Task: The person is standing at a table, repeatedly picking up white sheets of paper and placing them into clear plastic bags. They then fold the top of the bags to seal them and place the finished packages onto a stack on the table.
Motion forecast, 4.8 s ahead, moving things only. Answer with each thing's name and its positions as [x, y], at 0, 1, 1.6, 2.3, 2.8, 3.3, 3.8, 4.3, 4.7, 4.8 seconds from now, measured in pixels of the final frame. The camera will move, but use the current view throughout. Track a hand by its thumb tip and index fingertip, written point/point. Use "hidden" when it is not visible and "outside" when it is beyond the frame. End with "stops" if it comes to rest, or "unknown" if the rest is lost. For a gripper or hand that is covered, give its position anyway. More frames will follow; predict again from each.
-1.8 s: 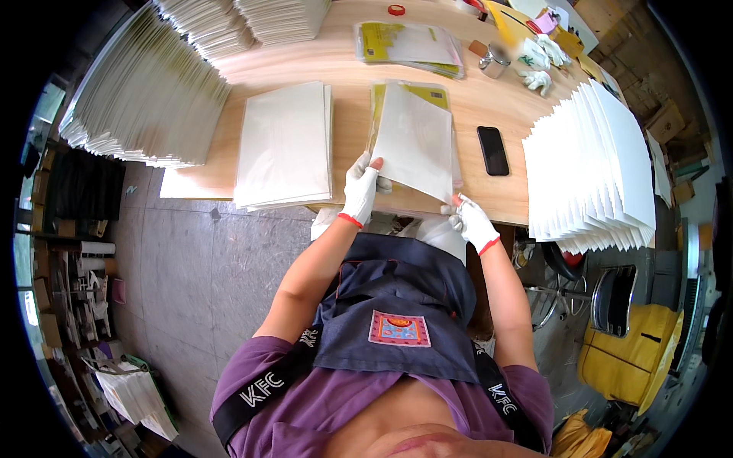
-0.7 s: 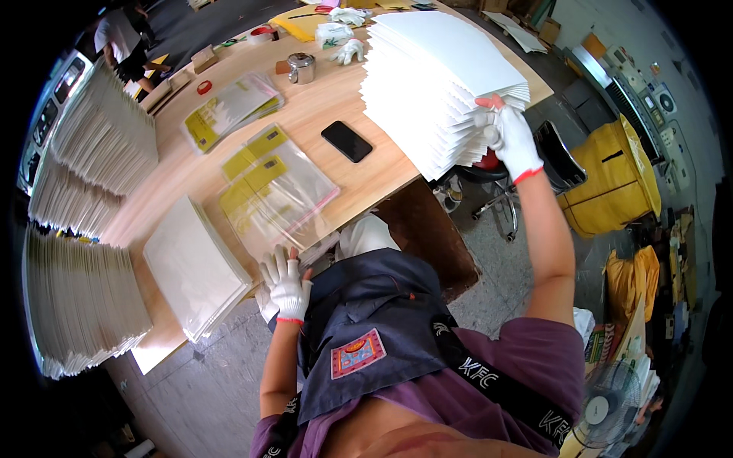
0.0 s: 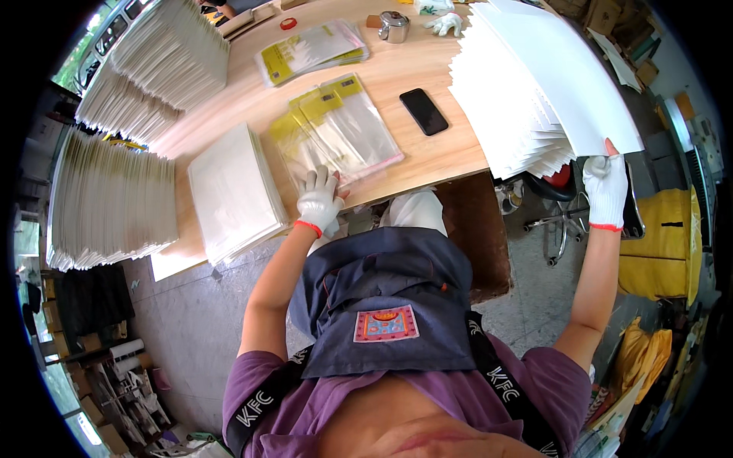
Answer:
white paper sheet: [567, 78] [402, 191] [393, 187] [363, 164] [351, 154] [350, 159] [348, 163] [343, 174] [222, 183] [222, 188]
clear bag with yellow header: [312, 147] [308, 138] [316, 136] [353, 152] [350, 155] [350, 159] [348, 164] [343, 174] [222, 184] [222, 188]
left hand: [342, 193]/[335, 176] [315, 181]/[319, 170] [323, 187]/[311, 165] [378, 223]/[380, 216] [343, 227]/[349, 228] [335, 232]/[340, 233] [342, 234]/[342, 231] [323, 230]/[318, 226] [198, 251]/[196, 243] [202, 255]/[198, 246]
right hand: [602, 137]/[597, 131] [457, 208]/[449, 201] [441, 210]/[436, 207] [400, 213]/[393, 206] [357, 228]/[357, 224] [483, 194]/[483, 194] [418, 213]/[412, 193] [409, 192]/[416, 198] [281, 203]/[281, 206] [277, 207]/[281, 210]

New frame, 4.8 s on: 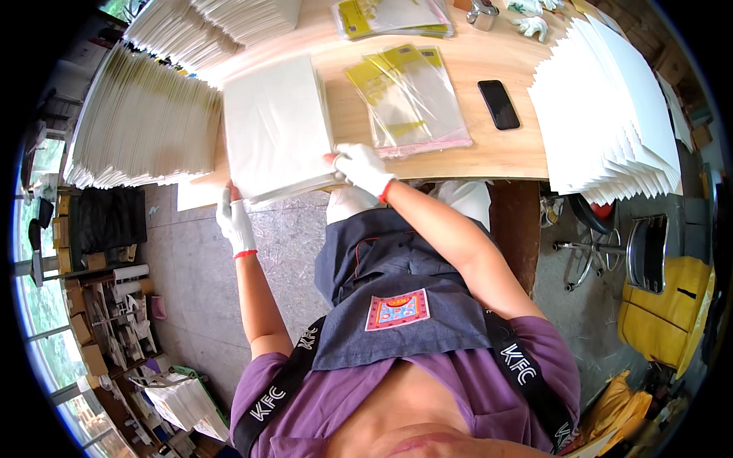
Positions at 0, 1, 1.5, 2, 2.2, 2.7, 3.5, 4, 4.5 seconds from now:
white paper sheet: [632, 92] [639, 89] [639, 106] [483, 192] [458, 195] [469, 175] [449, 179] [415, 130] [414, 128]
clear bag with yellow header: [397, 98] [397, 98] [396, 100] [392, 98] [393, 101] [410, 97] [411, 121] [416, 130] [415, 127]
left hand: [238, 191]/[236, 181] [414, 159]/[418, 135] [400, 147]/[402, 133] [389, 149]/[392, 138] [386, 153]/[390, 140] [386, 143]/[400, 133] [449, 197]/[447, 181] [393, 204]/[399, 200] [380, 196]/[385, 197]
right hand: [334, 159]/[336, 163] [659, 159]/[662, 147] [674, 187]/[666, 184] [562, 215]/[552, 188] [519, 214]/[509, 194] [514, 215]/[511, 200] [486, 218]/[479, 211] [421, 203]/[416, 198] [468, 183]/[466, 184]

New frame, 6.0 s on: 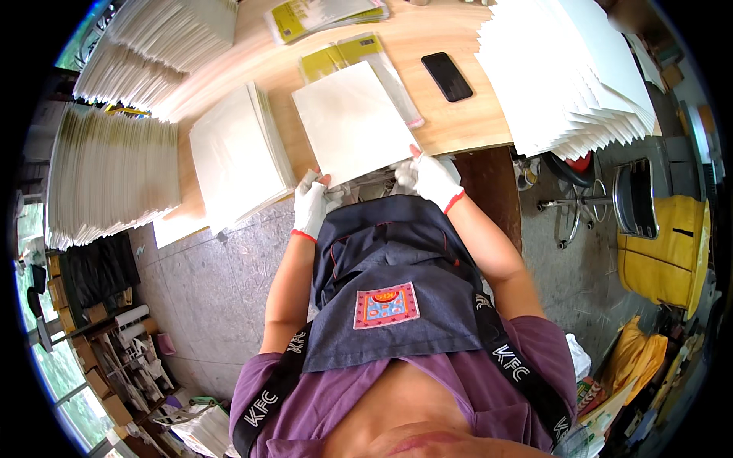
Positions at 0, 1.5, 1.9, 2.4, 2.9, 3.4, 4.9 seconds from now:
white paper sheet: [354, 123] [232, 156] [232, 157] [244, 144] [228, 140] [224, 147] [229, 157]
clear bag with yellow header: [354, 123] [232, 156] [232, 157] [244, 144] [228, 140] [224, 147] [229, 157]
clear bag with yellow header: hidden hidden hidden [286, 183] [287, 148] [333, 123] [328, 98]
left hand: [323, 181]/[325, 169] [216, 222]/[210, 202] [215, 215]/[211, 202] [236, 197]/[220, 180] [243, 183]/[241, 158] [233, 197]/[233, 173] [358, 142]/[355, 125]
right hand: [409, 151]/[400, 158] [300, 176]/[297, 181] [292, 192]/[297, 201] [319, 137]/[320, 140] [329, 120]/[328, 125] [421, 107]/[419, 112] [652, 152]/[633, 150]

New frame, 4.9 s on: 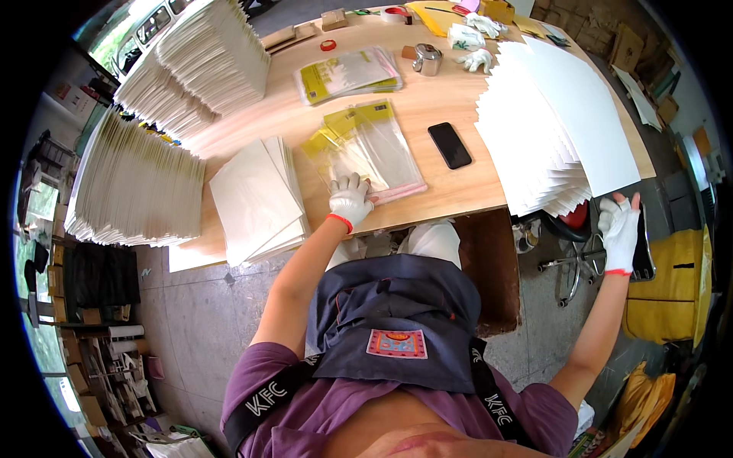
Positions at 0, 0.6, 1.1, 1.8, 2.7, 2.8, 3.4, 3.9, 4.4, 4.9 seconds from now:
white paper sheet: [586, 114] [586, 110] [424, 242] [427, 212] [376, 180] [377, 179] [376, 182] [374, 188] [370, 196] [312, 177]
clear bag with yellow header: [346, 160] [342, 157] [342, 160] [354, 155] [376, 180] [378, 179] [377, 182] [374, 188] [370, 196] [313, 177]
left hand: [369, 203]/[368, 187] [357, 204]/[361, 192] [347, 203]/[354, 191] [351, 203]/[363, 186] [383, 246]/[389, 242] [380, 249]/[387, 245] [355, 245]/[360, 247] [354, 258]/[358, 248] [348, 250]/[343, 248] [278, 246]/[272, 233]
right hand: [634, 193]/[616, 196] [626, 170]/[620, 166] [489, 234]/[477, 219] [469, 241]/[464, 230] [403, 232]/[395, 230] [399, 234]/[391, 234] [408, 227]/[405, 228] [461, 248]/[470, 241] [420, 221]/[430, 224] [373, 217]/[372, 222]

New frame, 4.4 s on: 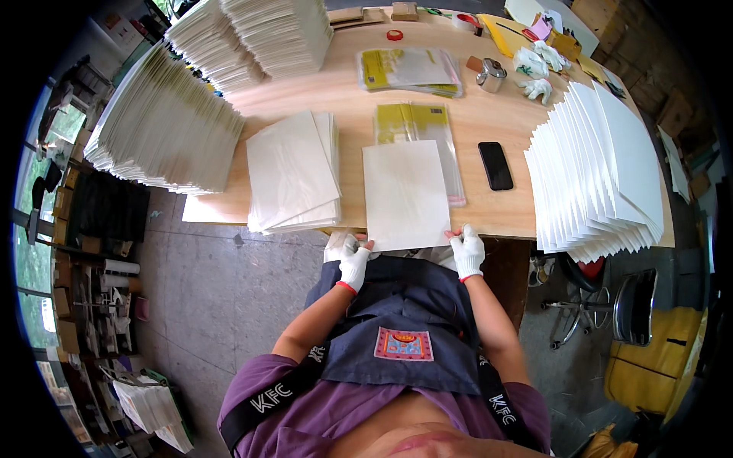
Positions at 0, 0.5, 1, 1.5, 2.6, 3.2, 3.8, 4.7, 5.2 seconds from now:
white paper sheet: [407, 195] [357, 161] [301, 165] [297, 169] stops
clear bag with yellow header: [407, 195] [357, 161] [301, 165] [297, 169] stops
white paper sheet: [632, 151] [632, 151] [632, 151] [632, 151] [631, 175] [493, 221] [463, 233] [426, 184] [424, 182]
clear bag with yellow header: hidden hidden [414, 151] [414, 151] [410, 156] [406, 145] [415, 155] [426, 184] [424, 183]
left hand: [374, 242]/[368, 239] [308, 222]/[305, 207] [256, 191]/[248, 185] [263, 175]/[247, 165] [396, 209]/[401, 195] [388, 192]/[391, 181] [394, 188]/[411, 181] [421, 252]/[425, 249] [390, 246]/[395, 248]
right hand: [450, 232]/[459, 238] [408, 217]/[405, 222] [341, 187]/[358, 190] [367, 204]/[372, 195] [657, 258]/[641, 259] [565, 272]/[558, 247] [501, 277]/[499, 266] [449, 246]/[440, 237] [403, 251]/[404, 245]

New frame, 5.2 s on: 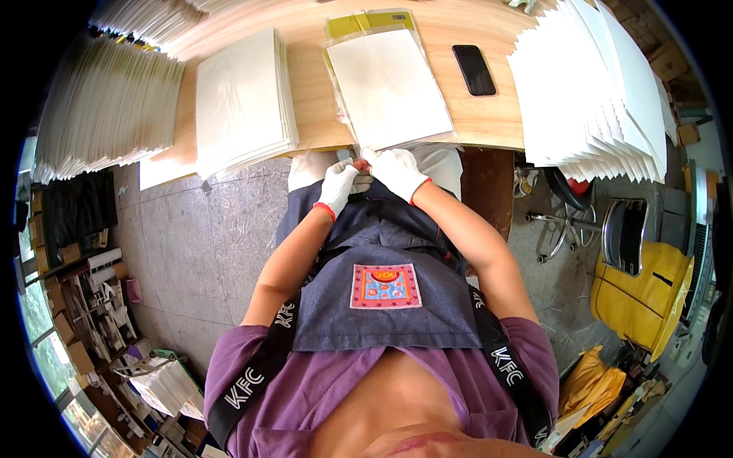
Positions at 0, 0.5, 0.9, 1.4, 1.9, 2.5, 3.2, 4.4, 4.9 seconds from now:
white paper sheet: [389, 89] [386, 99] [382, 96] [369, 115] [233, 91] [240, 101] stops
clear bag with yellow header: [389, 89] [387, 99] [383, 96] [370, 115] [233, 91] [240, 101] stops
white paper sheet: [632, 78] [632, 78] [632, 78] [632, 78] [632, 78] [630, 80] [626, 99] [431, 155] [418, 151]
clear bag with yellow header: hidden hidden hidden hidden [380, 94] [380, 94] [366, 76] [363, 68] [353, 76]
left hand: [358, 163]/[364, 165] [346, 177]/[343, 166] [354, 170]/[356, 166] [333, 167]/[331, 165] [193, 159]/[194, 153] [299, 183]/[297, 171] [371, 104]/[373, 81] [341, 113]/[353, 102] [352, 129]/[336, 105]
right hand: [373, 166]/[374, 161] [502, 237]/[505, 231] [430, 159]/[436, 149] [433, 153]/[431, 166] [297, 129]/[302, 142] [627, 112]/[633, 104] [653, 198]/[634, 191] [489, 191]/[484, 180] [471, 191]/[462, 185]

